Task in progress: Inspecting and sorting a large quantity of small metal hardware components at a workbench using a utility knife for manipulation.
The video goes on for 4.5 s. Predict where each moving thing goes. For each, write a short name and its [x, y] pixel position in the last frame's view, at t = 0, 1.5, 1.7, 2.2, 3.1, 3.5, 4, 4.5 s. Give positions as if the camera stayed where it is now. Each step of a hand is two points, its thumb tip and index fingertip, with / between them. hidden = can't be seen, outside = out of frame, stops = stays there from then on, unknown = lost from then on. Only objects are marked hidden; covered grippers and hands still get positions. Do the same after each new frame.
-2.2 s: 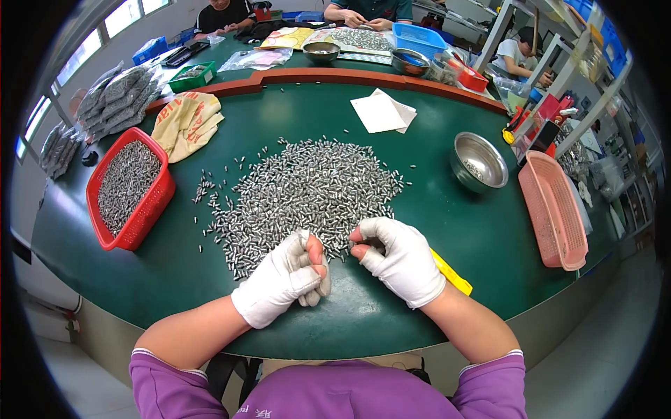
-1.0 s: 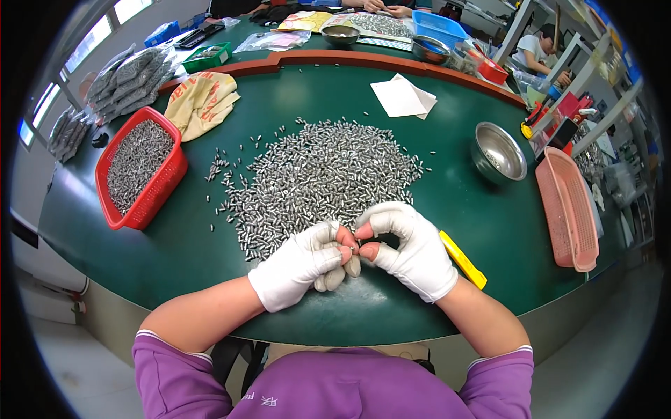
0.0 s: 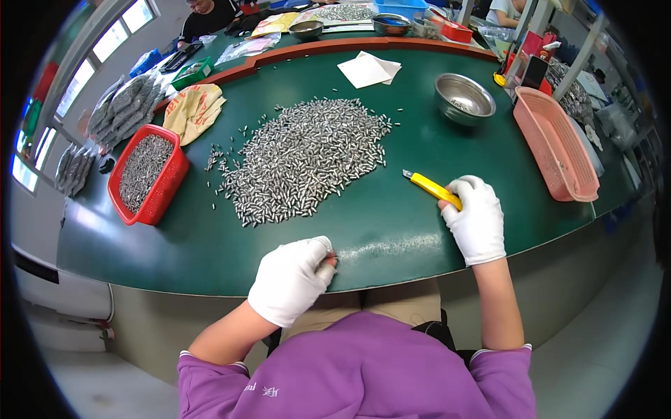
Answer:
yellow utility knife: [440, 193] [357, 265] [373, 260] [303, 258] [444, 178] stops
small silver metal part: hidden [333, 261] [304, 255] [225, 237] hidden hidden hidden hidden
left hand: [328, 260]/[325, 254] [325, 265]/[322, 263] [324, 264]/[320, 262] [215, 238]/[228, 236] [274, 232]/[277, 222] [273, 232]/[281, 220] [276, 230]/[277, 224] [297, 225]/[302, 224]
right hand: [444, 205]/[453, 185] [381, 312]/[364, 268] [391, 296]/[383, 252] [303, 271]/[299, 268] [361, 222]/[347, 205] [406, 178]/[402, 170] [365, 172]/[366, 171] [335, 209]/[335, 199]

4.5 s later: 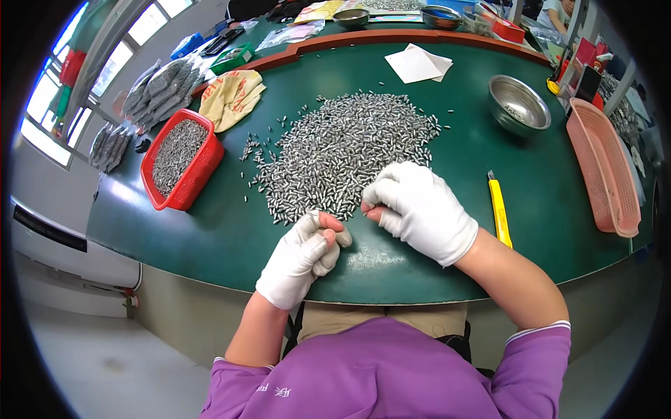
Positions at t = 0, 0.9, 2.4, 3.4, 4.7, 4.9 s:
yellow utility knife: [500, 213] hidden [498, 207] [338, 262] [340, 265] [359, 241]
left hand: [332, 232]/[338, 229] [332, 246]/[327, 244] [325, 262]/[320, 256] [321, 273]/[311, 271] [314, 275]/[307, 274] [313, 274]/[308, 272]
right hand: [375, 217]/[376, 206] [455, 122]/[455, 112] [494, 215]/[508, 196] [353, 272]/[352, 261] [348, 272]/[335, 264] [344, 276]/[332, 261]

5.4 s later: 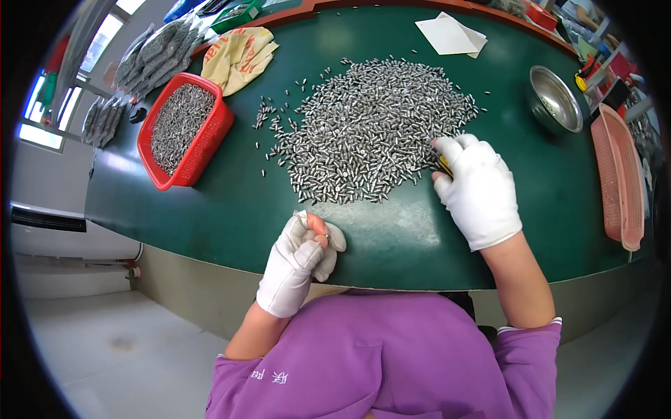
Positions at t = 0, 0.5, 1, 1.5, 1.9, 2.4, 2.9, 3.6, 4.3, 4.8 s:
yellow utility knife: [445, 164] [483, 214] [483, 214] [458, 181] [374, 227] [375, 247] [378, 246] [388, 255] [380, 249] [512, 181]
left hand: [326, 236]/[321, 232] [344, 231]/[347, 231] [358, 246]/[352, 241] [343, 247]/[339, 239] [341, 242]/[341, 237] [349, 243]/[349, 234] [347, 239]/[347, 233] [350, 239]/[346, 238] [348, 241]/[344, 240] [322, 225]/[320, 224]
right hand: [440, 169]/[441, 154] [393, 203]/[390, 195] [393, 206]/[391, 191] [451, 194]/[462, 177] [399, 253]/[386, 225] [388, 261]/[373, 235] [388, 260]/[375, 234] [389, 261]/[373, 235] [383, 255]/[371, 233] [511, 186]/[511, 163]

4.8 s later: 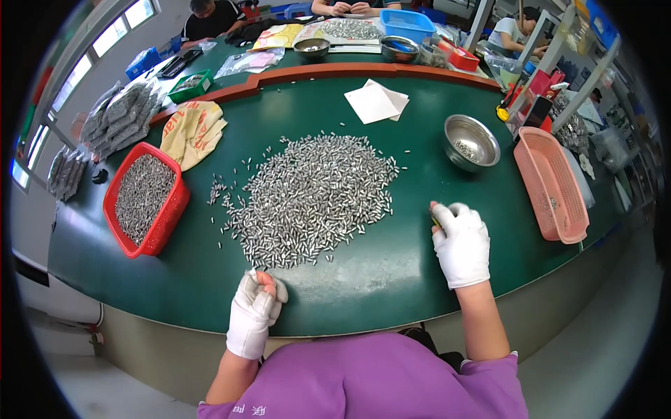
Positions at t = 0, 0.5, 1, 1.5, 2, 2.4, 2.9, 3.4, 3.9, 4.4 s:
yellow utility knife: [436, 223] [451, 238] [451, 238] [451, 238] [451, 238] [451, 238] [451, 232] [339, 288] [329, 294] [323, 304]
small silver metal part: hidden hidden hidden hidden hidden [304, 280] [298, 297] stops
left hand: [274, 286]/[272, 286] [285, 287]/[285, 281] [305, 286]/[312, 279] [309, 284]/[308, 282] [304, 282]/[304, 282] [302, 285]/[300, 284] [298, 302]/[292, 300] [298, 306]/[294, 302] [292, 306]/[288, 304] [293, 308]/[287, 308]
right hand: [438, 226]/[434, 208] [340, 258]/[340, 254] [328, 285]/[321, 275] [322, 289]/[318, 278] [322, 288]/[316, 276] [327, 277]/[322, 270] [454, 240]/[462, 221] [363, 300]/[346, 277] [329, 297]/[328, 288] [321, 305]/[313, 295]

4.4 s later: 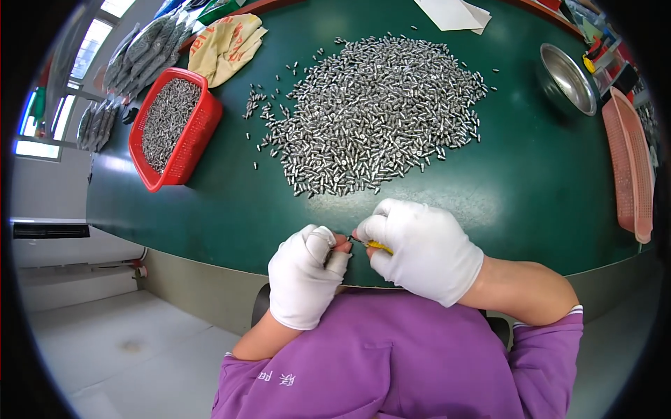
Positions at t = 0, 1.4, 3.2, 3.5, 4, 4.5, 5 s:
yellow utility knife: [380, 246] [381, 244] [383, 228] [399, 220] [393, 226] [387, 232] [388, 238]
left hand: [341, 247]/[334, 247] [343, 246]/[334, 246] [354, 231]/[356, 221] [354, 238]/[347, 234] [348, 243]/[338, 237] [350, 238]/[347, 230] [353, 239]/[346, 235]
right hand: [377, 247]/[368, 234] [377, 247]/[370, 236] [371, 231]/[370, 219] [375, 231]/[374, 209] [398, 223]/[399, 216] [387, 234]/[392, 227] [384, 240]/[379, 227]

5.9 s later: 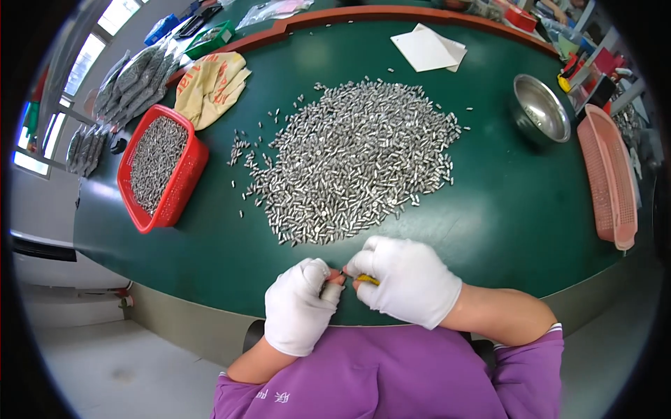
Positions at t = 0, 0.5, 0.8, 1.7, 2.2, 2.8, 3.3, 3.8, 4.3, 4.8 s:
yellow utility knife: [367, 280] [367, 261] [381, 252] [383, 254] [381, 254] [382, 254] [382, 254] [382, 255] hidden hidden
left hand: [336, 281]/[326, 282] [328, 275]/[321, 276] [309, 270]/[307, 269] [320, 273]/[314, 262] [320, 270]/[307, 259] stops
right hand: [359, 284]/[355, 272] [358, 266]/[352, 247] [363, 243]/[358, 217] [354, 247]/[354, 217] [352, 250]/[353, 222] unknown

